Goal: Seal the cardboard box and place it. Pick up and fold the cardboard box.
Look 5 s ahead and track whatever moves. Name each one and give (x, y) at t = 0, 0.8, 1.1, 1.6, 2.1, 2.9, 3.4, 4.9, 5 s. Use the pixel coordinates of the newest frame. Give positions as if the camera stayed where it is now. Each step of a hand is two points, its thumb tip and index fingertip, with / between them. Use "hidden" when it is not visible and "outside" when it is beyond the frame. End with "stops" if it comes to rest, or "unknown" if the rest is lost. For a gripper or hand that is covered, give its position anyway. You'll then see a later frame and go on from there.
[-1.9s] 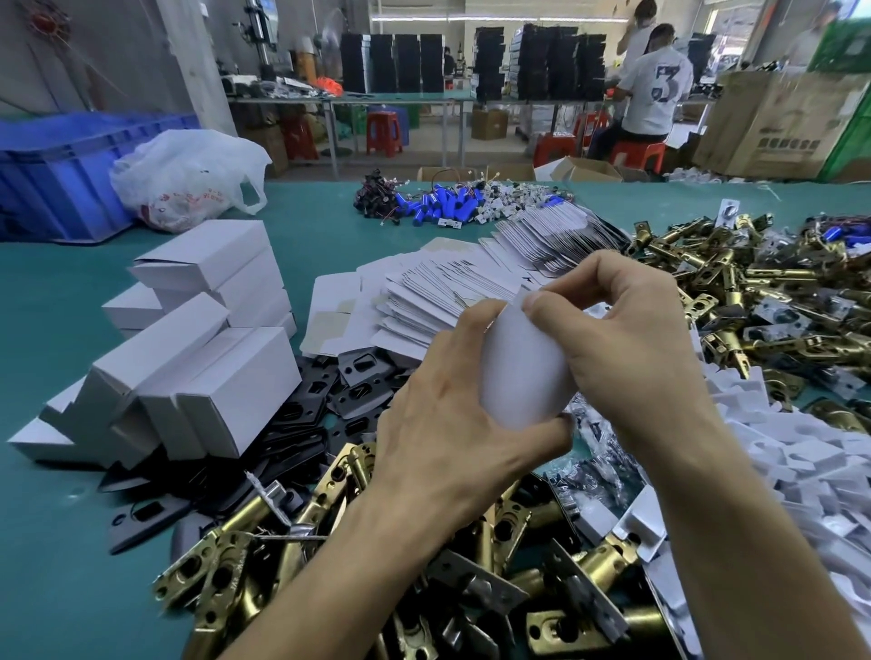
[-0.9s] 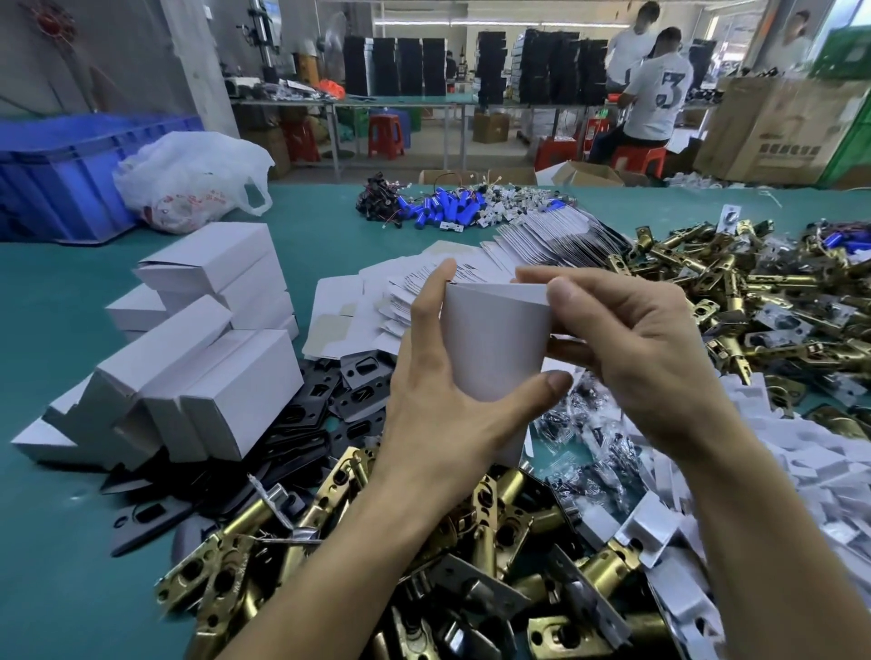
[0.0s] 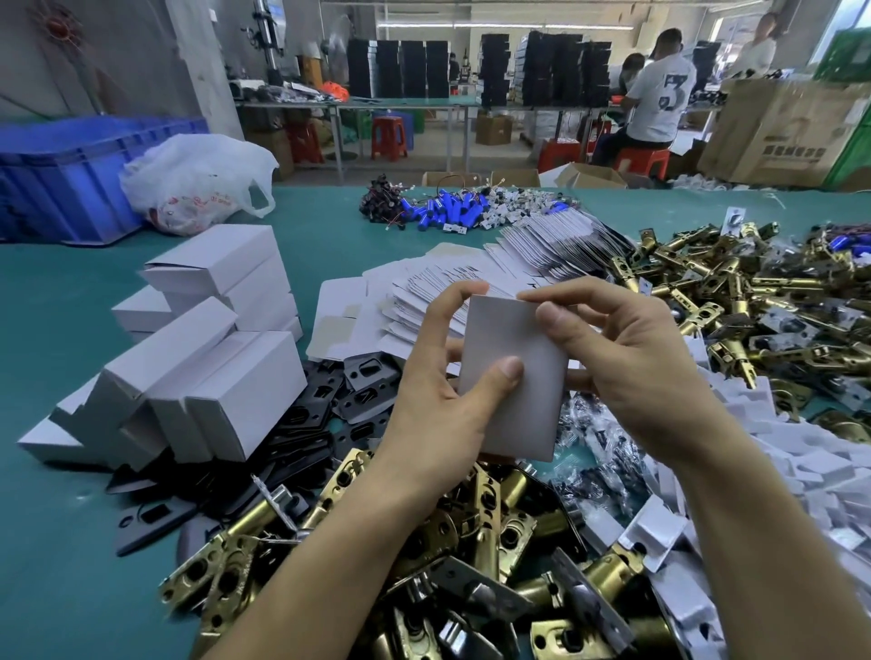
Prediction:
white cardboard box: (513, 377) (254, 287) (254, 316) (262, 322) (224, 331) (204, 338) (212, 342) stops
left hand: (522, 358)/(495, 286) (241, 283)/(220, 262) (225, 321)/(235, 296) (276, 347)/(309, 337) (264, 364)/(284, 331) (335, 344)/(309, 346) (403, 341)/(403, 330) (383, 274)/(499, 301) (393, 275)/(500, 309)
right hand: (545, 315)/(522, 304) (513, 320)/(514, 299) (486, 371)/(479, 355) (552, 337)/(539, 325) (545, 323)/(551, 318) (521, 336)/(510, 351) (478, 335)/(495, 359) (426, 406)/(442, 321) (433, 400)/(445, 319)

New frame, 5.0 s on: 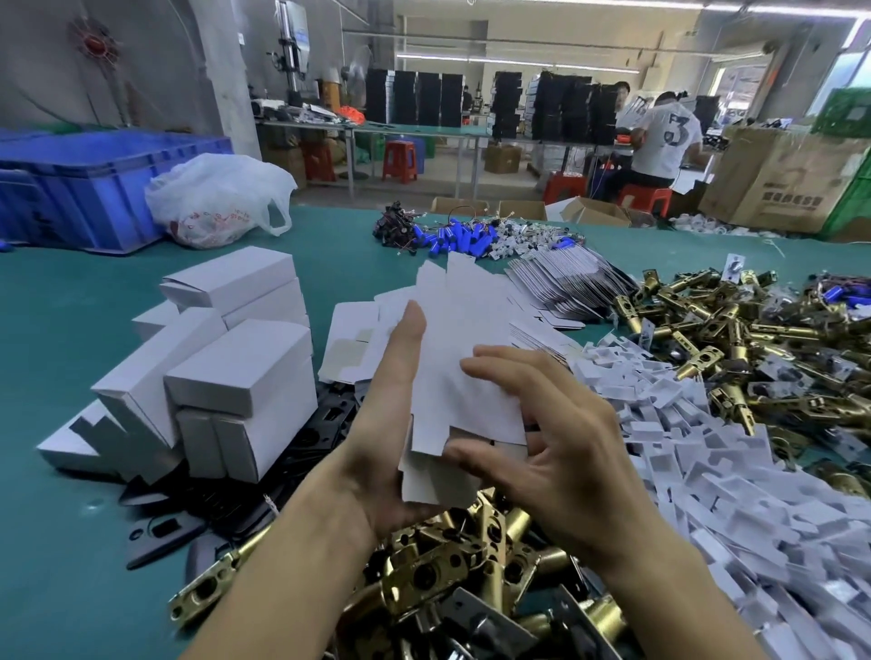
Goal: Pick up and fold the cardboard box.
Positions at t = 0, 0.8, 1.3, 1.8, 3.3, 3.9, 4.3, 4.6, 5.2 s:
white folding cardboard box: (460, 382) (471, 400) (448, 361) (507, 408) (541, 425) (530, 431) (529, 428) (526, 431) (517, 432)
left hand: (417, 312)/(517, 351) (498, 353)/(454, 315) (523, 370)/(388, 255) (557, 404)/(509, 323) (541, 378)/(520, 328) (528, 370)/(520, 336) (528, 372)/(506, 326) (520, 370)/(517, 305) (506, 366)/(498, 317)
right hand: (453, 436)/(465, 358) (480, 411)/(484, 372) (518, 397)/(520, 306) (536, 374)/(537, 353) (572, 356)/(565, 318) (566, 360)/(563, 326) (567, 346)/(568, 326) (562, 360)/(558, 338) (586, 372)/(538, 336)

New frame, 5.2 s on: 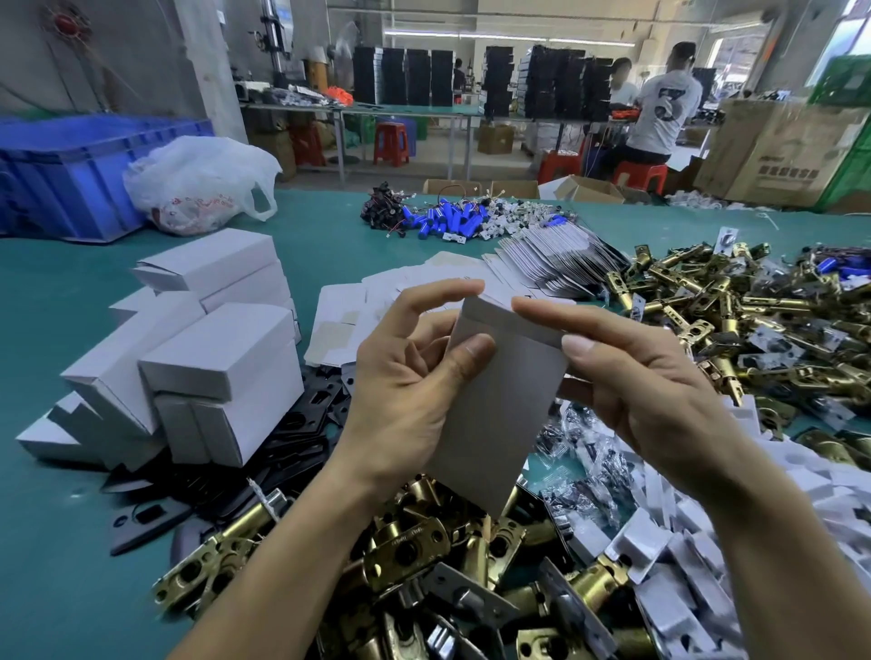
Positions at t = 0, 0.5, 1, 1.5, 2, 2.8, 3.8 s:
left hand: (484, 339)/(476, 289) (469, 320)/(461, 271) (491, 341)/(469, 260) (488, 338)/(473, 265) (486, 338)/(481, 277) (471, 322)/(461, 281) (473, 324)/(471, 274)
right hand: (566, 342)/(516, 307) (561, 329)/(525, 303) (549, 318)/(544, 305) (554, 324)/(557, 316) (544, 350)/(537, 332) (499, 360)/(525, 275) (569, 333)/(563, 290)

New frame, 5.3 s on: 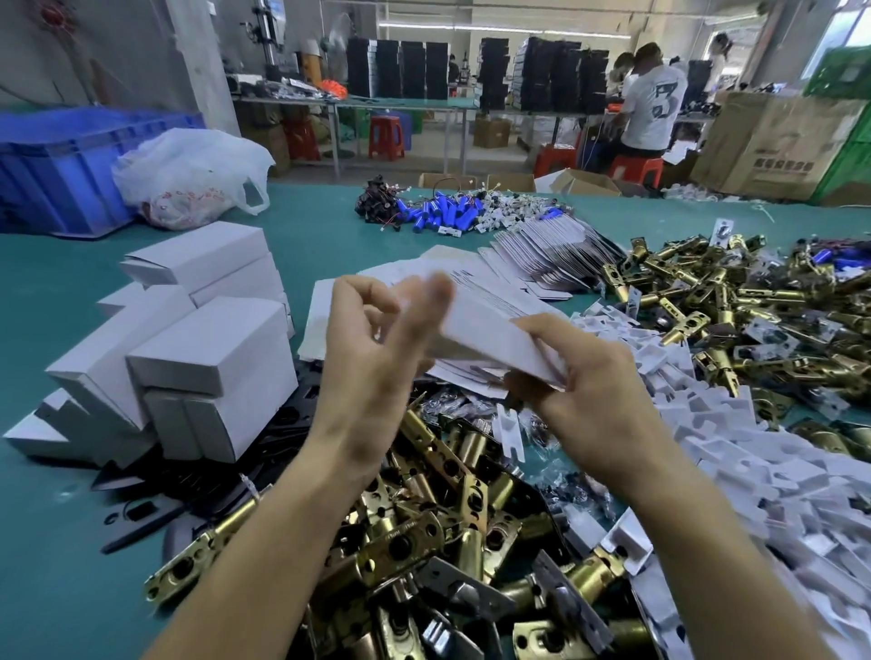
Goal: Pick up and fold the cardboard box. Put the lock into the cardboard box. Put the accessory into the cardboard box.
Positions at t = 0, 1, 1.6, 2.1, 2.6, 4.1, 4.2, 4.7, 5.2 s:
white folding cardboard box: (490, 337) (437, 323) (380, 301) hidden hidden (464, 334) (478, 345) (459, 345) (424, 331)
brass door latch: (433, 449) (433, 449) (434, 422) hidden hidden hidden hidden hidden hidden
white plastic insert: hidden hidden hidden hidden hidden (614, 348) (621, 308) (560, 253) hidden
left hand: (461, 284)/(405, 297) (467, 368)/(412, 278) (445, 306)/(373, 258) unknown
right hand: (510, 381)/(491, 333) (547, 305)/(512, 336) (438, 444)/(439, 414) unknown

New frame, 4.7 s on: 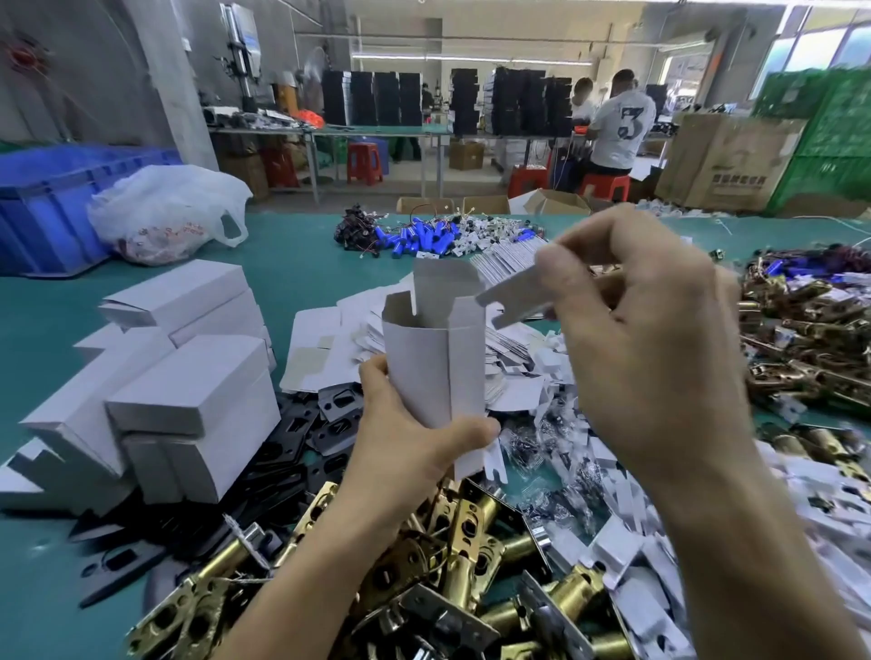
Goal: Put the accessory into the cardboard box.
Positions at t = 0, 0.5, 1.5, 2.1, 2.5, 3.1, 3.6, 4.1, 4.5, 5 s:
white folding cardboard box: (435, 374) (401, 363) (433, 365) (491, 359) (516, 352) (479, 384) stops
black strike plate: hidden hidden hidden hidden hidden (346, 415) (341, 361) (352, 366) (368, 380) (372, 306)
left hand: (500, 432)/(423, 353) (471, 399)/(384, 355) (470, 412)/(409, 370) (462, 452)/(453, 361) (369, 439)/(351, 398) (365, 437)/(331, 439) (348, 373)/(338, 366) (343, 359)/(357, 351) (358, 385)/(380, 380) (348, 309)/(349, 300)
right hand: (540, 239)/(539, 262) (411, 259)/(428, 274) (448, 383)/(461, 297) (468, 427)/(472, 381) (492, 419)/(502, 375) (470, 444)/(474, 398) (471, 448)/(474, 399) stops

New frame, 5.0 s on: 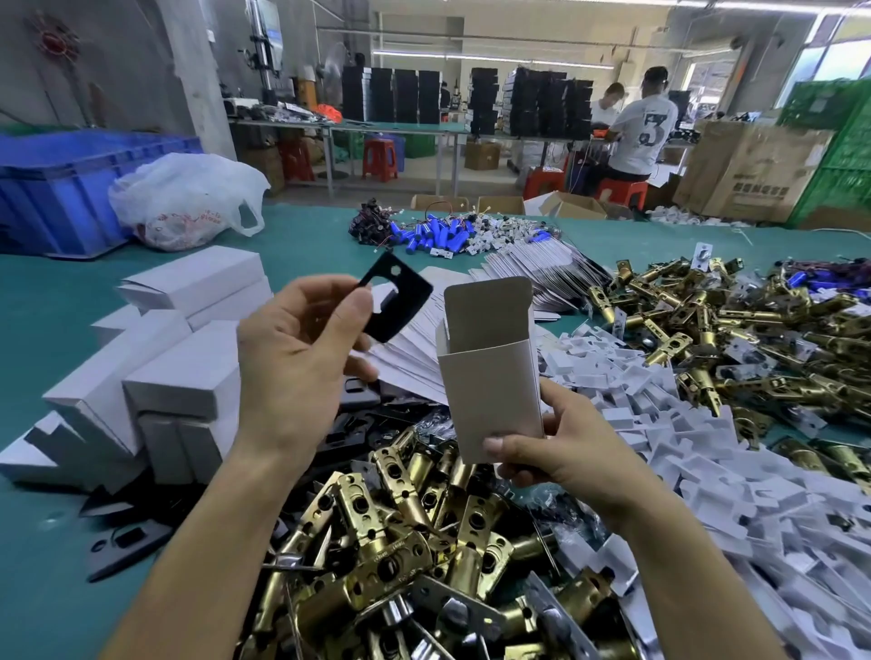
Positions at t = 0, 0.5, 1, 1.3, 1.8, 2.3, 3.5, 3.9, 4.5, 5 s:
white folding cardboard box: (490, 388) (461, 420) (462, 413) (491, 371) (421, 352) (454, 375) (486, 423) (480, 419) (493, 384) (497, 404)
black strike plate: (391, 297) (443, 339) hidden hidden hidden hidden hidden hidden hidden hidden
small clear bag of screws: hidden hidden hidden hidden hidden (531, 455) (475, 362) (484, 356) (496, 347) (506, 339)
left hand: (366, 298)/(368, 289) (434, 327)/(433, 310) (436, 340)/(436, 356) (484, 375)/(434, 299) (465, 395)/(445, 356) (485, 419)/(468, 381) (499, 473)/(498, 427) (498, 462)/(497, 420) (497, 405)/(440, 282) (498, 419)/(483, 337)
right hand: (486, 448)/(493, 400) (474, 487)/(465, 431) (471, 477)/(463, 424) (482, 442)/(479, 384) (564, 432)/(552, 418) (521, 453)/(520, 447) (489, 361)/(496, 370) (478, 381)/(472, 391) (520, 351)/(530, 283) (530, 371)/(524, 353)

